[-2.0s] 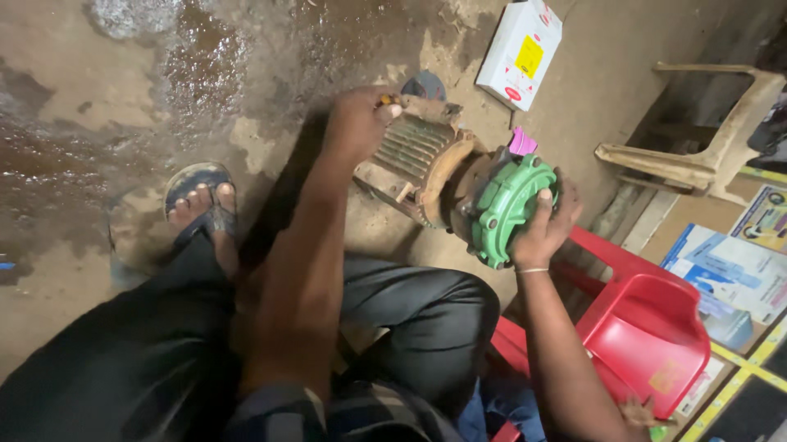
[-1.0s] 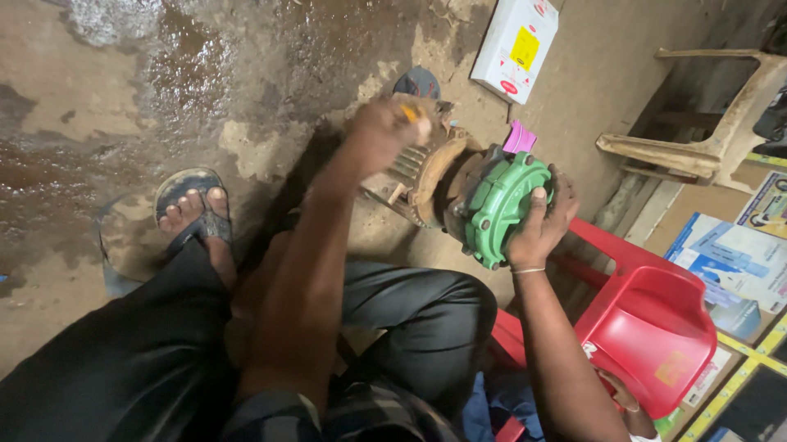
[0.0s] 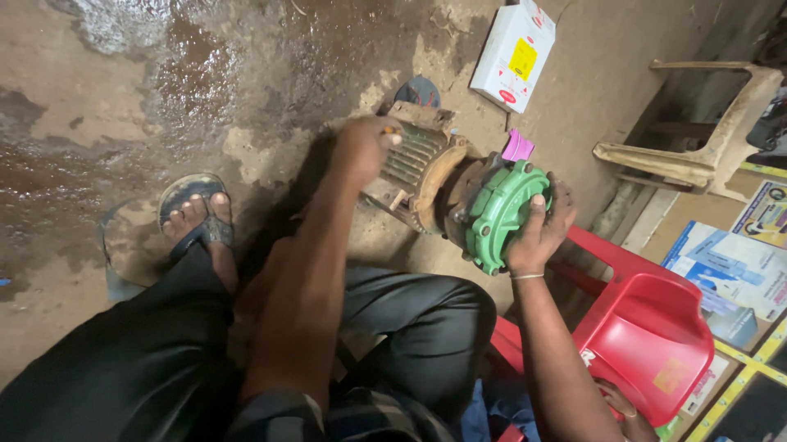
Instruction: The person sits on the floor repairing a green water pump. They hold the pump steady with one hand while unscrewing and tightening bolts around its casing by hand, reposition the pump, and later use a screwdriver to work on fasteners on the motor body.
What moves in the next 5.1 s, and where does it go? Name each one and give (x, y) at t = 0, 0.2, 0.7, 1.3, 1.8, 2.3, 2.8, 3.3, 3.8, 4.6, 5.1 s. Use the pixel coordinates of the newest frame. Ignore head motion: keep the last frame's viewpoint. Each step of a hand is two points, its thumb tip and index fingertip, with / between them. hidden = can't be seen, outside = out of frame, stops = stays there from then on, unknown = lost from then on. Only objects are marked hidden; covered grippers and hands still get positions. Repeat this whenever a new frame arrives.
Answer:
orange-handled screwdriver: (390, 129) (377, 121) (379, 109) (381, 93) (382, 115) (377, 100) (371, 111) (370, 100) (355, 105) hidden hidden
left hand: (391, 134)/(400, 125) (389, 135)/(399, 129) (385, 125)/(395, 120) (403, 96)/(394, 85) (397, 112)/(395, 103) (386, 99)/(384, 88) (383, 110)/(379, 98) (386, 110)/(374, 102) (383, 104)/(371, 95) (370, 90)/(366, 85) (367, 92)/(356, 84)

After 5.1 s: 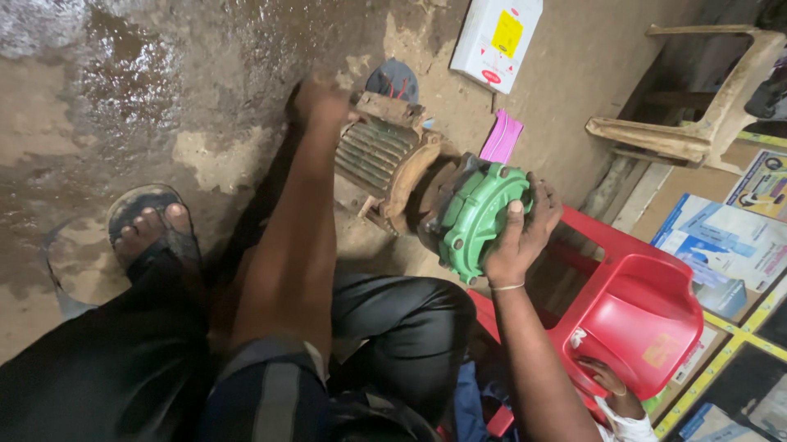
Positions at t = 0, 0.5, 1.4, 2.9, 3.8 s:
orange-handled screwdriver: hidden (326, 90) (324, 92) (314, 94) (349, 37)
left hand: (335, 83)/(322, 73) (346, 88)/(332, 78) (340, 87)/(329, 73) (335, 82)/(320, 80) (408, 38)/(376, 4)
right hand: (516, 203)/(532, 179) (516, 205)/(532, 180) (517, 205)/(532, 181) (514, 203)/(530, 179) (497, 189)/(518, 167)

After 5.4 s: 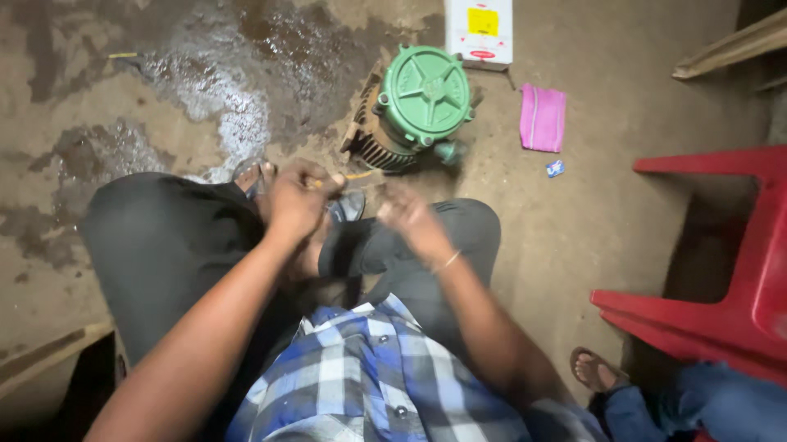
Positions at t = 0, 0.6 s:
orange-handled screwdriver: (334, 180) (467, 210)
left hand: (339, 185)/(327, 183) (448, 90)/(440, 60)
right hand: (382, 210)/(385, 181) (482, 187)/(466, 177)

